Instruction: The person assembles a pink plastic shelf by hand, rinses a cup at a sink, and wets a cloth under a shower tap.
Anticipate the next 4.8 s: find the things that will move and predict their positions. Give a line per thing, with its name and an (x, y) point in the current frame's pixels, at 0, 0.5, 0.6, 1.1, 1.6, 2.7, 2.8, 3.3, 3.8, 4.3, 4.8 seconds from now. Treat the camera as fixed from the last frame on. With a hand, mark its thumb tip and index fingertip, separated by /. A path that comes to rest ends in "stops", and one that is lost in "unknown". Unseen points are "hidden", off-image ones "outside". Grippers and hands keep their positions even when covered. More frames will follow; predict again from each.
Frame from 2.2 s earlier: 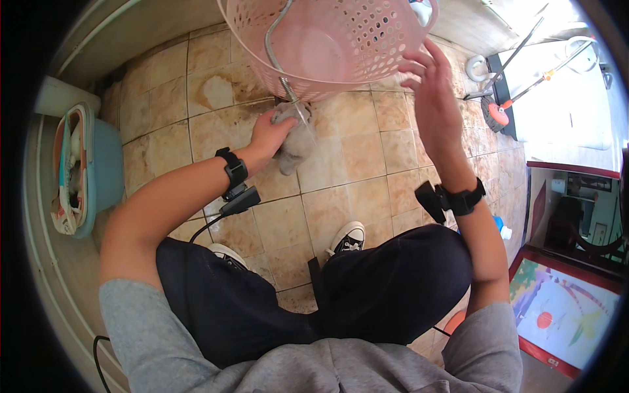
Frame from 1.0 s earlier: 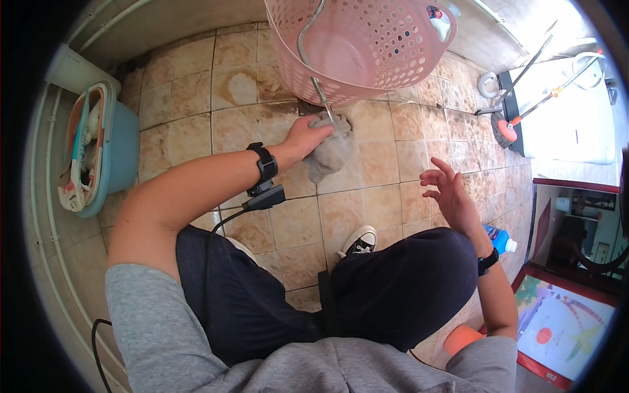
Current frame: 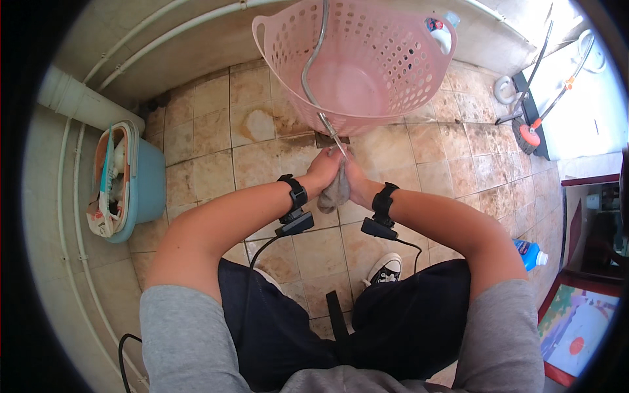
grey cloth: (336, 187) (350, 192) (349, 195) (345, 185) (339, 179) (346, 175) (345, 174) (355, 172) (353, 176) (349, 177) (367, 191)
left hand: (340, 141)/(338, 151) (357, 148)/(348, 155) (356, 150)/(344, 158) (351, 146)/(353, 156) (343, 137)/(341, 146) (339, 138)/(341, 148) (336, 136)/(338, 146) (363, 165)/(351, 137) (344, 189)/(353, 154) (343, 191)/(350, 165) (349, 195)/(379, 161)
right hand: (344, 140)/(324, 150) (355, 146)/(332, 158) (351, 150)/(333, 160) (350, 150)/(344, 156) (338, 168)/(352, 143) (342, 158)/(349, 142) (346, 161)/(359, 147) (363, 172)/(349, 156) (350, 186)/(335, 162) (347, 189)/(343, 166) (370, 199)/(355, 188)

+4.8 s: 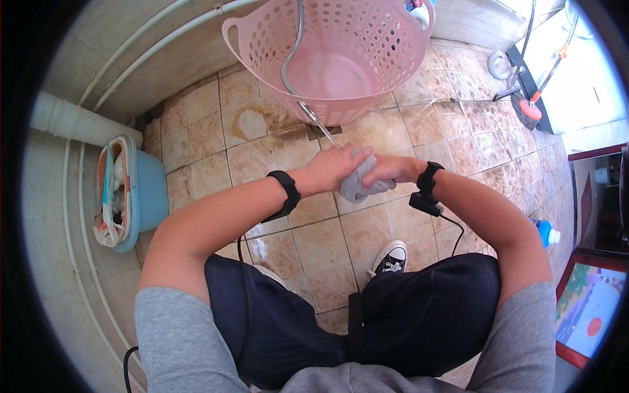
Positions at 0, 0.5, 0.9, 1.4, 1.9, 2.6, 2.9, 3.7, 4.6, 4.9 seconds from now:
grey cloth: (362, 178) (350, 170) (345, 161) (357, 158) (356, 142) (351, 163) (352, 157) (349, 160) (361, 167) (352, 163)
left hand: (344, 184)/(371, 147) (339, 172)/(345, 154) (339, 177)/(350, 151) (356, 142)/(346, 120) (347, 116)/(343, 120) (341, 132)/(332, 134) (352, 146)/(335, 126) (336, 128)/(333, 136) (368, 134)/(348, 133) (341, 128)/(328, 133)
right hand: (364, 186)/(349, 176) (350, 179)/(354, 166) (352, 162)/(354, 133) (368, 146)/(352, 143) (350, 140)/(345, 134) (353, 137)/(354, 154) (348, 128)/(337, 133) (341, 147)/(336, 133) (360, 151)/(347, 151) (347, 142)/(339, 142)

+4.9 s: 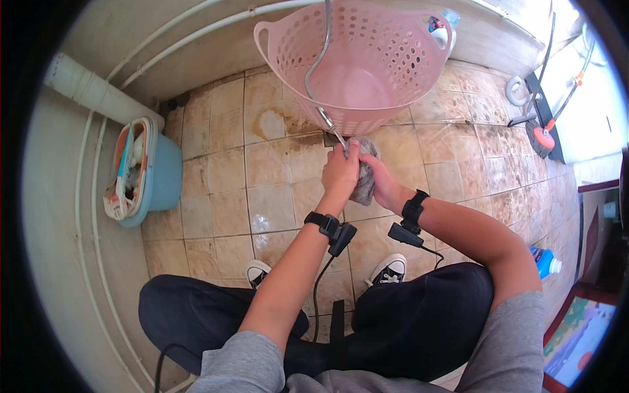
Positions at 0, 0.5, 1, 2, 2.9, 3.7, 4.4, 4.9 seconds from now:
grey cloth: (364, 173) (339, 167) (350, 165) (365, 169) (367, 175) (371, 182) (369, 183) (362, 176)
left hand: (356, 139)/(343, 143) (340, 159)/(319, 153) (349, 162)/(336, 156) (349, 161)/(350, 158) (363, 158)/(368, 156) (361, 168)/(370, 168) (357, 170)/(366, 168) (348, 171)/(354, 166)
right hand: (360, 153)/(353, 152) (337, 144)/(338, 145) (340, 152)/(345, 150) (372, 154)/(370, 148) (363, 182)/(362, 153) (368, 169)/(372, 164) (363, 169)/(368, 161) (356, 166)/(364, 153)

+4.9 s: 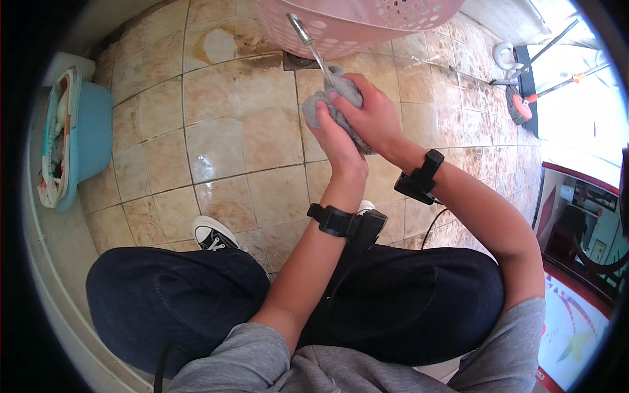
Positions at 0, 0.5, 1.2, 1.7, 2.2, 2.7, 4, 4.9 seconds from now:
grey cloth: (337, 108) (346, 98) (339, 89) (332, 108) (319, 103) (320, 96) (333, 88) (325, 89)
left hand: (321, 100)/(325, 94) (323, 97)/(340, 80) (322, 86)/(343, 81) (312, 86)/(327, 81) (299, 83)/(303, 83) (301, 85)/(314, 80) (302, 76)/(307, 72) (304, 82)/(310, 88)
right hand: (335, 95)/(344, 80) (342, 88)/(358, 67) (337, 91)/(351, 57) (330, 106)/(320, 80) (321, 100)/(333, 68) (317, 90)/(332, 68) (333, 82)/(328, 60) (317, 77)/(319, 73)

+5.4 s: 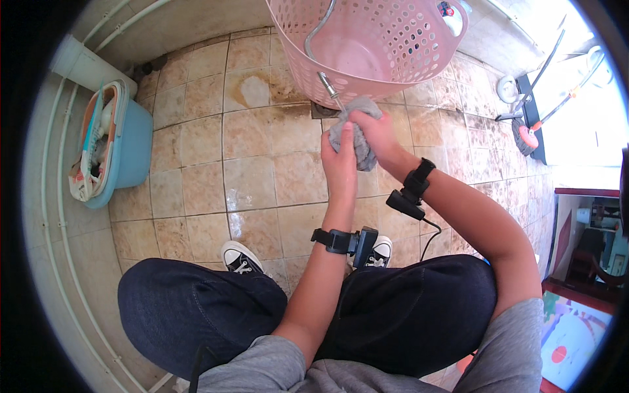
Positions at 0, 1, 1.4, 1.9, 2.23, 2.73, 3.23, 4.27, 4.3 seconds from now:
grey cloth: (356, 133) (335, 151) (326, 146) (317, 139) (319, 142) (320, 142) (353, 138) (374, 129) (373, 128)
left hand: (347, 122)/(346, 126) (340, 148)/(327, 129) (329, 142)/(316, 128) (321, 140)/(304, 129) (323, 140)/(305, 129) (324, 140)/(307, 129) (360, 138)/(344, 118) (381, 128)/(366, 104) (380, 127)/(365, 104)
right hand: (352, 113)/(350, 112) (324, 113)/(322, 123) (309, 108)/(317, 121) (312, 96)/(310, 115) (313, 104)/(306, 118) (316, 106)/(309, 121) (359, 105)/(341, 116) (391, 100)/(367, 102) (390, 100)/(366, 102)

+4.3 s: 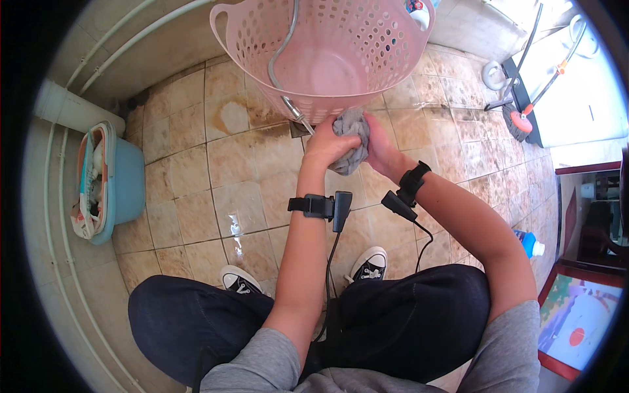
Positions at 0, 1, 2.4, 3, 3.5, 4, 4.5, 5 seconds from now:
grey cloth: (351, 140) (351, 140) (332, 161) (335, 160) (333, 164) (330, 162) (332, 167) (344, 164)
left hand: (357, 139)/(341, 116) (358, 140)/(348, 113) (336, 163)/(324, 134) (339, 155)/(322, 133) (316, 142)/(314, 146) (318, 146)/(320, 150) (319, 149)/(321, 157) (334, 149)/(314, 153)
right hand: (365, 109)/(341, 114) (350, 123)/(339, 121) (324, 140)/(318, 139) (332, 136)/(330, 134) (323, 136)/(325, 139) (324, 141)/(337, 142) (327, 146)/(339, 145) (346, 134)/(351, 139)

